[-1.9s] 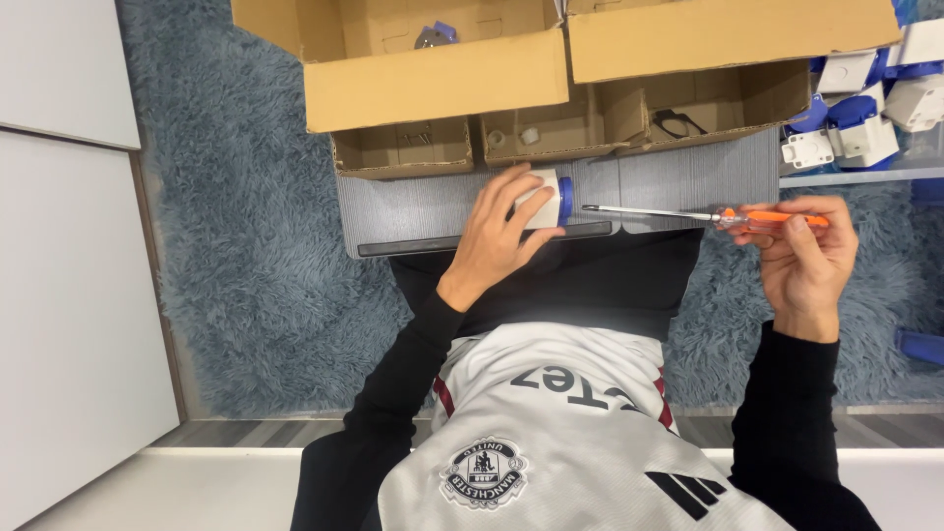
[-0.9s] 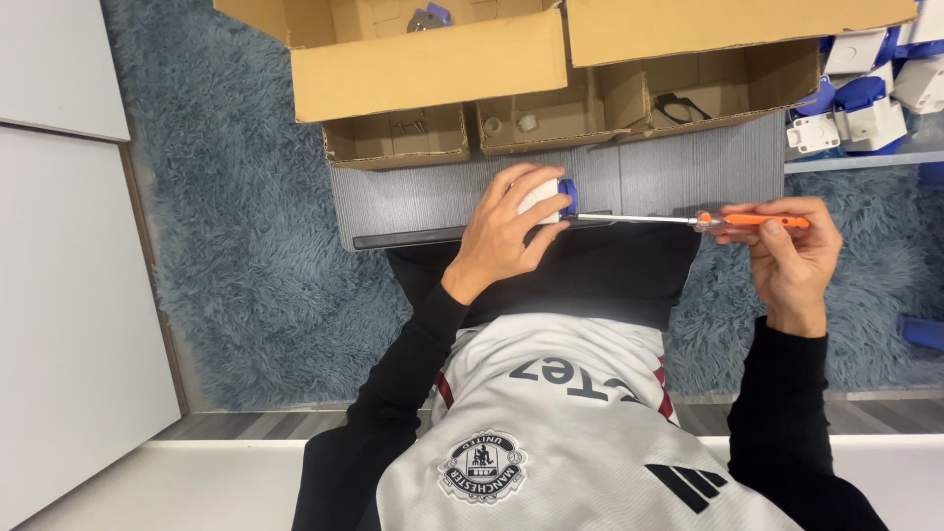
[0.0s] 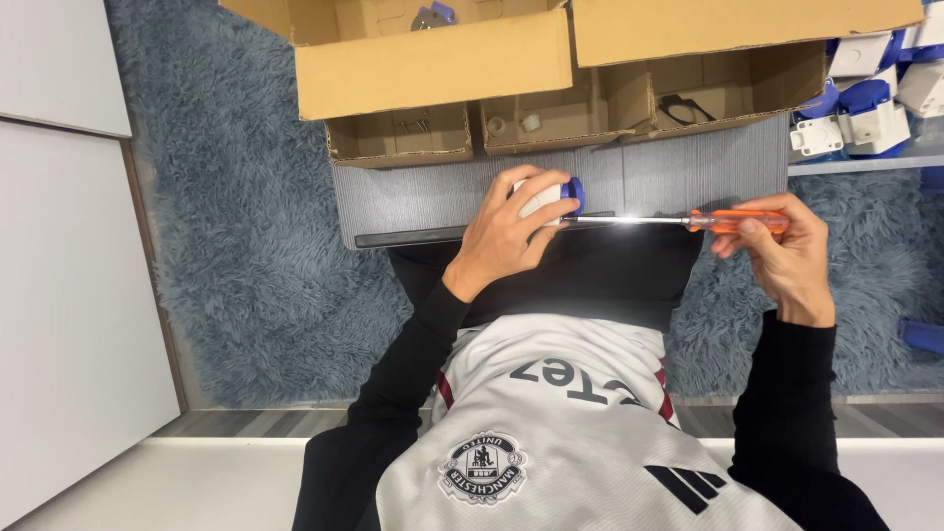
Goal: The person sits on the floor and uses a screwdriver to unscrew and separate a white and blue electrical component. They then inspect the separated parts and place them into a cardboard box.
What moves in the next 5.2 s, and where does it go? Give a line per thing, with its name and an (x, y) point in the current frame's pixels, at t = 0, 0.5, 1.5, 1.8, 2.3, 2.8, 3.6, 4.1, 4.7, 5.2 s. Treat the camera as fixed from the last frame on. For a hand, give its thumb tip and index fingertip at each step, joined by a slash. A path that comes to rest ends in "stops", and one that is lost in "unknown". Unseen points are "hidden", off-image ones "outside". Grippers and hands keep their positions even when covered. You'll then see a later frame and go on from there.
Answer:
right hand: (743, 223)/(740, 213) (740, 221)/(729, 211) (734, 213)/(740, 201) (725, 236)/(745, 200) (733, 222)/(743, 207) (732, 216)/(732, 210) (726, 233)/(745, 207) (730, 220)/(744, 198) (732, 211)/(736, 204) (738, 204)/(731, 204)

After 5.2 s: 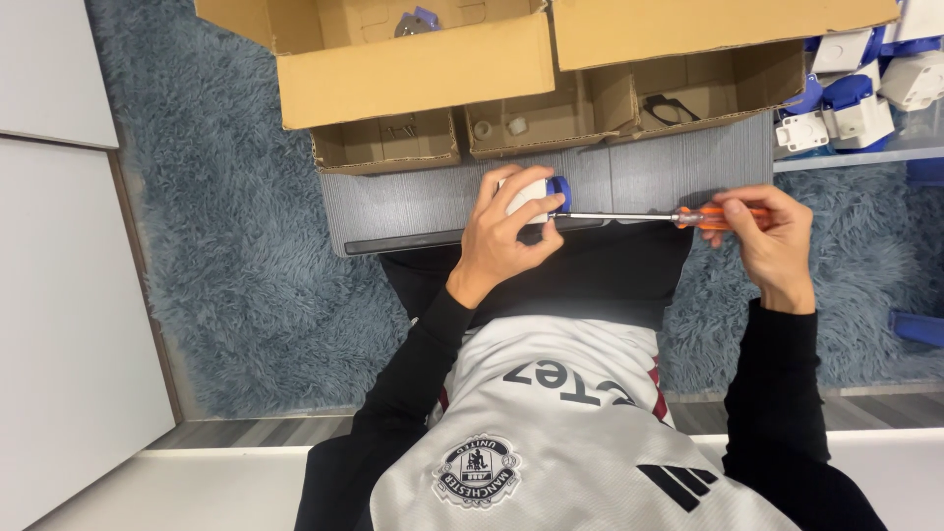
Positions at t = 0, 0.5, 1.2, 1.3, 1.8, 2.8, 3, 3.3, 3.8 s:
orange-handled screwdriver: (667, 217) (667, 216) (676, 216) (679, 215) (694, 209) (697, 201) (692, 201) (683, 210) (674, 215)
left hand: (545, 215)/(560, 201) (547, 215)/(560, 201) (555, 212)/(560, 202) (555, 210)/(556, 199) (520, 194)/(521, 192) (554, 228)/(534, 176) (559, 228)/(538, 181) (555, 224)/(541, 184) (548, 215)/(544, 203)
right hand: (726, 201)/(719, 201) (727, 204)/(715, 199) (724, 229)/(736, 219) (726, 229)/(737, 220) (754, 227)/(759, 211) (782, 197)/(776, 191) (777, 199)/(774, 195) (763, 205)/(757, 204) (752, 209)/(749, 206)

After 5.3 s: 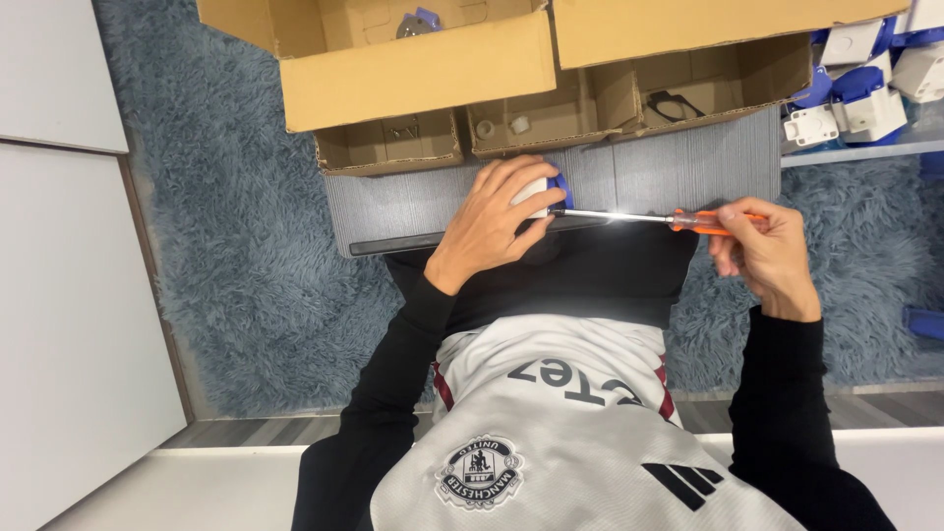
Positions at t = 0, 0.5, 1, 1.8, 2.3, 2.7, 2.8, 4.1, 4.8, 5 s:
right hand: (721, 210)/(710, 225) (708, 236)/(723, 217) (721, 212)/(721, 200) (720, 217)/(732, 199) (714, 212)/(720, 197) (726, 191)/(714, 203) (721, 198)/(724, 203) (722, 193)/(717, 189) (717, 202)/(716, 188) (713, 214)/(717, 183)

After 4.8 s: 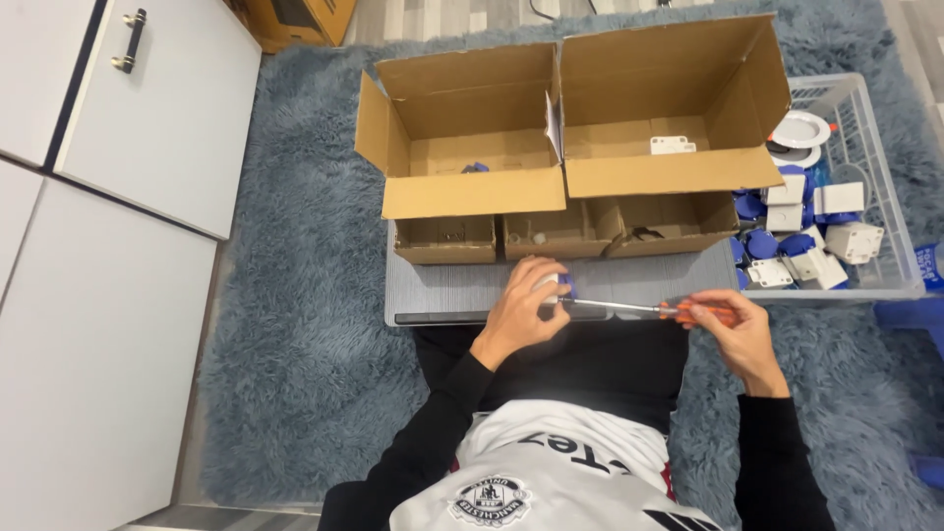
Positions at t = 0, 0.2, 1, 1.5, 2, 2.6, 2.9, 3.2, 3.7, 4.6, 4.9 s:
orange-handled screwdriver: (653, 310) (652, 307) (659, 312) (667, 310) (659, 297) (639, 285) stops
blue socket insert with lid: (565, 285) (565, 285) (566, 286) (560, 277) (561, 287) (563, 291) (563, 290) (555, 289) (543, 291) (559, 301) (558, 296)
small metal screw: hidden hidden (563, 301) (519, 270) (472, 237) hidden hidden hidden hidden hidden hidden
left hand: (558, 301)/(564, 293) (559, 300)/(565, 293) (564, 301)/(563, 294) (560, 297)/(562, 293) (471, 242)/(466, 243) (563, 315)/(577, 286) (563, 314)/(578, 285) (559, 315)/(568, 280) (543, 315)/(557, 286) (570, 330)/(569, 292) (566, 324)/(563, 288)
right hand: (693, 310)/(691, 300) (690, 317)/(690, 293) (700, 329)/(702, 323) (711, 326)/(715, 322) (695, 312)/(696, 301) (660, 299)/(664, 284) (660, 300)/(664, 287) (659, 302)/(664, 289) (659, 305)/(664, 291) (605, 289)/(591, 277) (584, 281)/(577, 271)

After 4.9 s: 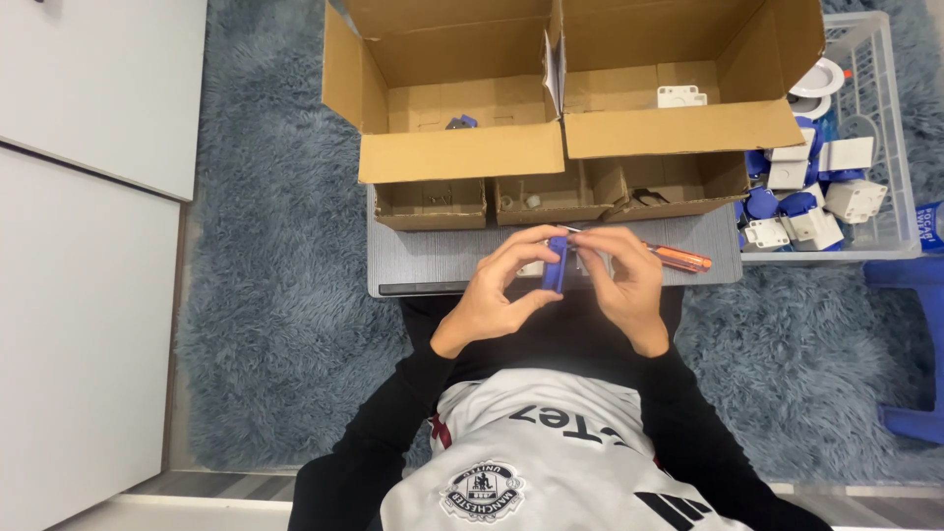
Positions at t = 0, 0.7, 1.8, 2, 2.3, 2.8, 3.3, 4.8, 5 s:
orange-handled screwdriver: (649, 251) (649, 251) (649, 251) (649, 251) (649, 251) (625, 243) (679, 247) (614, 250) (622, 252)
blue socket insert with lid: (555, 265) (452, 248) (500, 250) (505, 253) (501, 261) (480, 253) (501, 237) (498, 217) (486, 217)
black rubber gasket: (569, 263) (652, 202) (703, 150) (640, 187) stops
left hand: (563, 295)/(561, 257) (443, 263)/(454, 223) (484, 254)/(512, 250) (489, 256)/(516, 252) (475, 258)/(508, 250) (448, 235)/(490, 230) (482, 220)/(515, 215) (492, 199)/(514, 194) (470, 195)/(501, 191)
right hand: (582, 247)/(576, 237) (687, 216)/(689, 210) (745, 185)/(744, 187) (741, 180)/(741, 166) (695, 234)/(689, 227) (628, 248)/(623, 238) (695, 265)/(676, 234) (663, 245)/(585, 234) (664, 247)/(590, 238)

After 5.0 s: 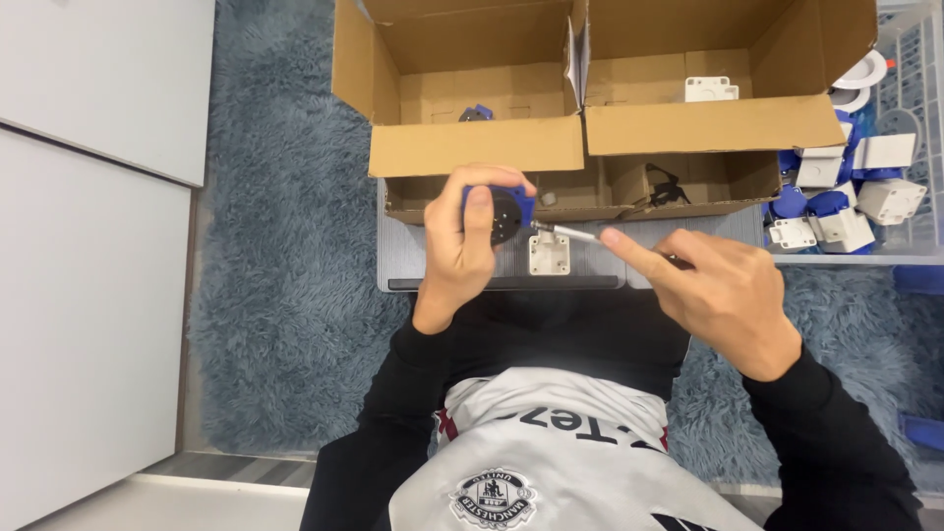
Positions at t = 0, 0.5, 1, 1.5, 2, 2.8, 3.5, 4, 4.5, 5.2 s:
orange-handled screwdriver: (642, 251) (659, 256) (656, 259) (666, 261) (652, 261) (631, 259) (672, 246) (670, 242) (683, 240) (683, 240)
blue socket insert with lid: (500, 212) (532, 220) (537, 223) (516, 207) (528, 215) (523, 209) (496, 208) (498, 223) (575, 243) (553, 251)
left hand: (484, 189)/(516, 185) (519, 194)/(552, 196) (522, 196)/(554, 198) (501, 187)/(533, 181) (515, 190)/(546, 187) (503, 190)/(531, 182) (518, 239)/(494, 177) (518, 245)/(497, 195) (558, 242)/(574, 217) (518, 227)/(554, 247)
right hand: (687, 246)/(609, 235) (683, 242)/(612, 243) (682, 246)/(610, 240) (700, 248)/(622, 243) (676, 249)/(608, 246) (641, 255)/(598, 245) (666, 246)/(644, 242) (656, 243)/(645, 238) (571, 288)/(601, 236) (611, 230)/(583, 226)

